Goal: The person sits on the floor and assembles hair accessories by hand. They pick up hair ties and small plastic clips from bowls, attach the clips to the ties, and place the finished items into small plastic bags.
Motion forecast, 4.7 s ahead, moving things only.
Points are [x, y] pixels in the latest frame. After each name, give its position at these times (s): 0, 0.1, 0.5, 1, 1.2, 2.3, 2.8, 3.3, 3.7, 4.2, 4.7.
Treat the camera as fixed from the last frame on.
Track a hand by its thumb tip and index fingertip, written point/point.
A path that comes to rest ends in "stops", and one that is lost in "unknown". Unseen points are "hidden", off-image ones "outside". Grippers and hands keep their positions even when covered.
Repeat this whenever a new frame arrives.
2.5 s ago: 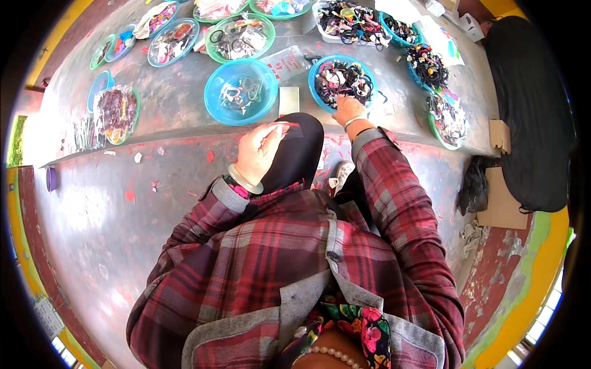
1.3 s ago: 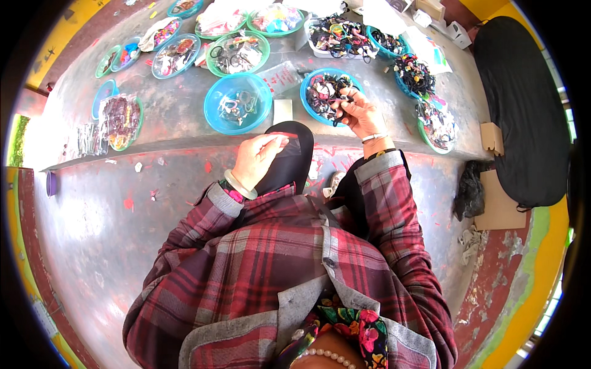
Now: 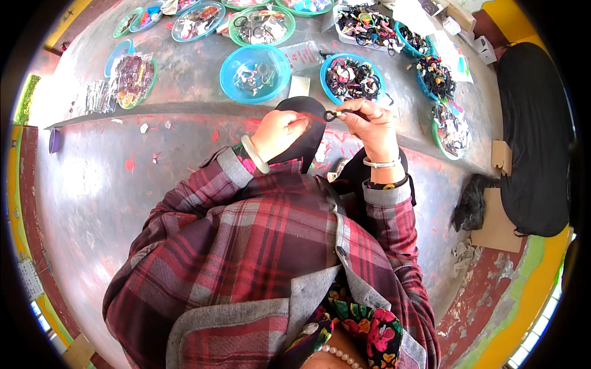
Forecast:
black hair tie with small charm: [331, 115] [322, 120] [319, 128] [318, 131] [318, 133] [316, 130] [313, 142] [314, 150] [315, 150] [315, 144] [316, 143]
small clear plastic bag: [309, 123] [311, 127] [313, 136] [313, 138] [314, 139] [314, 134] [314, 137] [316, 138] [317, 134] [316, 128] [317, 127]
left hand: [306, 122]/[308, 120] [307, 125]/[311, 123] [308, 129]/[314, 126] [308, 130]/[316, 130] [311, 131]/[320, 127] [310, 122]/[320, 121] [312, 124]/[321, 124] [315, 127]/[324, 125] [316, 137]/[322, 130] [313, 123]/[318, 121] [306, 115]/[313, 114]
right hand: [341, 116]/[342, 112] [332, 120]/[332, 116] [331, 126]/[327, 121] [330, 132]/[328, 122] [332, 130]/[329, 121] [334, 134]/[330, 116] [328, 140]/[321, 125] [323, 139]/[318, 130] [326, 128]/[325, 117] [325, 126]/[326, 125] [329, 123]/[328, 124]

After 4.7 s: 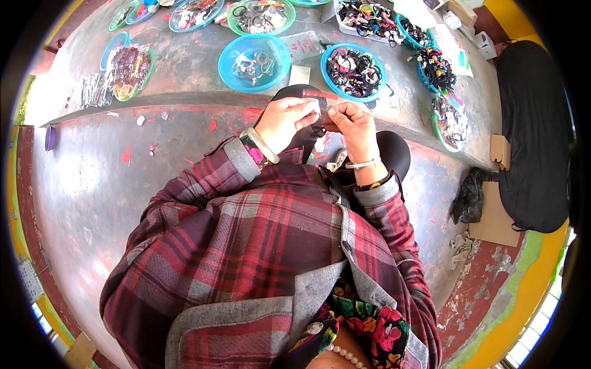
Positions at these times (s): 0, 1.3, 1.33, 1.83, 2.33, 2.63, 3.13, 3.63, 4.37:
left hand: [308, 103]/[315, 102] [314, 109]/[326, 105] [315, 112]/[327, 107] [321, 129]/[329, 119] [317, 132]/[328, 121] [316, 131]/[326, 122] [316, 121]/[324, 116] [317, 119]/[324, 113] [319, 127]/[328, 120]
right hand: [331, 112]/[330, 112] [345, 110]/[348, 104] [341, 112]/[344, 105] [332, 128]/[332, 125] [326, 130]/[329, 129] [326, 130]/[329, 130] [331, 122]/[331, 116] [331, 121]/[331, 115] [328, 126]/[329, 126]

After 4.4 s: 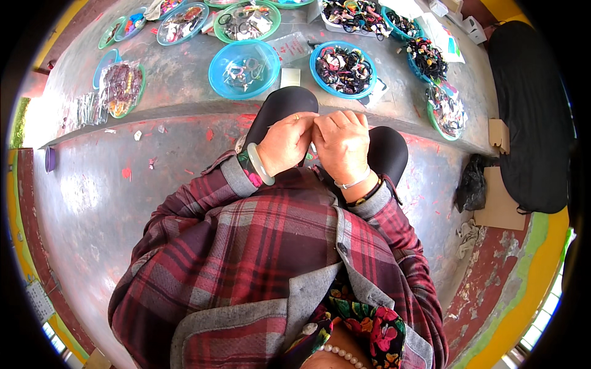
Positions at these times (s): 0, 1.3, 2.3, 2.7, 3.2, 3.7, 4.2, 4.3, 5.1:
black hair tie with small charm: hidden hidden hidden [318, 141] [325, 144] [326, 149] [328, 153] [327, 150] [324, 146]
small clear plastic bag: hidden [308, 125] [307, 131] [320, 129] [333, 131] [328, 136] stops
left hand: [311, 129]/[320, 120] [297, 108]/[312, 110] [302, 112]/[317, 116] [311, 109]/[327, 113] [314, 113]/[329, 115] [322, 123]/[331, 124] [316, 123]/[331, 122] [315, 119]/[330, 121] [324, 124]/[330, 125]
right hand: [320, 127]/[320, 126] [417, 179]/[416, 178] [425, 191]/[422, 190] [396, 131]/[392, 125] [343, 129]/[343, 127] [343, 131]/[340, 122] [346, 132]/[341, 129] [346, 130]/[342, 128] [336, 131]/[335, 122]

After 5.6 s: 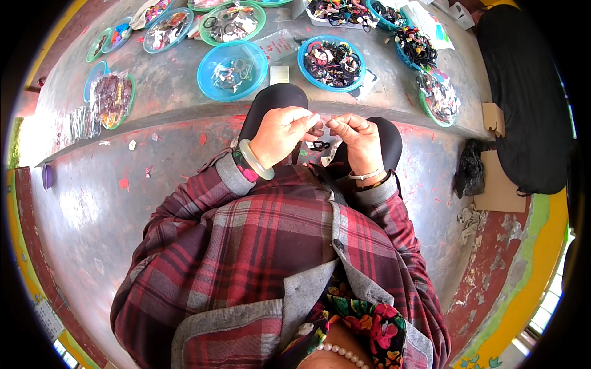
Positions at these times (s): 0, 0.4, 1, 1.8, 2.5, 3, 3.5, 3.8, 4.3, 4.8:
black hair tie with small charm: [319, 146] [310, 135] [319, 143] [317, 144] hidden hidden hidden hidden hidden hidden
small clear plastic bag: [319, 132] [312, 123] [321, 133] [316, 132] [226, 77] [245, 70] stops
white stack of plastic bags with red stripe: [280, 75] [280, 75] [280, 75] [280, 75] [280, 75] [280, 75] [282, 70] [287, 70] [311, 59] [331, 121]
left hand: [314, 117]/[321, 121] [299, 105]/[307, 110] [320, 127]/[324, 126] [311, 123]/[314, 125] [223, 75]/[224, 76] [274, 98]/[267, 100] [285, 91]/[264, 83] [287, 89]/[275, 84] [301, 93]/[306, 86] [319, 124]/[325, 122]
right hand: [332, 125]/[331, 123] [364, 115]/[361, 117] [332, 126]/[330, 123] [332, 125]/[331, 123] [345, 117]/[338, 118] [334, 123]/[327, 126] [330, 124]/[323, 129] [329, 124]/[323, 130] [338, 110]/[337, 102] [333, 118]/[339, 99]

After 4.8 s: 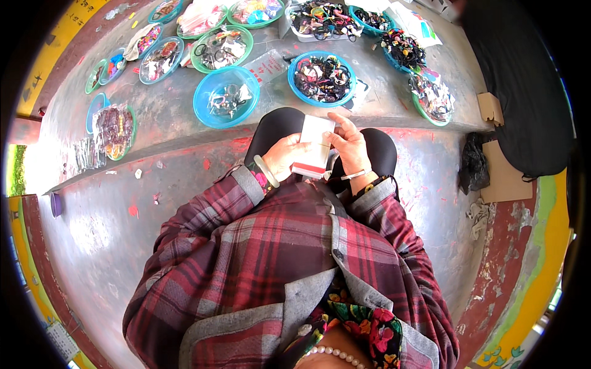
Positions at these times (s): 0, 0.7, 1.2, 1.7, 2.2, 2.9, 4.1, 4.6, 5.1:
right hand: [326, 136]/[330, 116] [321, 142]/[322, 120] [323, 142]/[325, 126] [324, 141]/[324, 128] [324, 138]/[327, 120] [325, 140]/[326, 128] [321, 143]/[320, 138] [319, 141]/[321, 140] [324, 141]/[320, 135]

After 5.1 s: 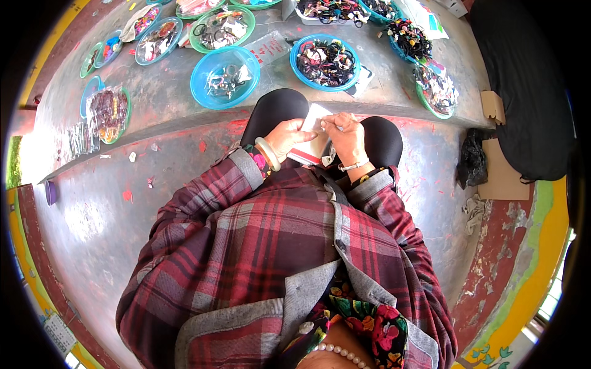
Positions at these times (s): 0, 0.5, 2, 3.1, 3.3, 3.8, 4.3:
white stack of plastic bags with red stripe: [312, 136] [313, 135] [310, 134] [299, 136] [281, 115] [275, 80] [275, 78]
small clear plastic bag: hidden hidden hidden [323, 128] [323, 124] [314, 119] [311, 112]
left hand: [314, 132]/[319, 130] [314, 133]/[321, 128] [312, 131]/[319, 127] [295, 146]/[307, 129] [277, 126]/[284, 112] [274, 83]/[276, 78] [273, 89]/[271, 81]
right hand: [326, 125]/[323, 119] [328, 124]/[330, 97] [324, 129]/[321, 120] [332, 118]/[331, 116] [348, 111]/[346, 109] [343, 112]/[340, 111] [343, 106]/[339, 106]

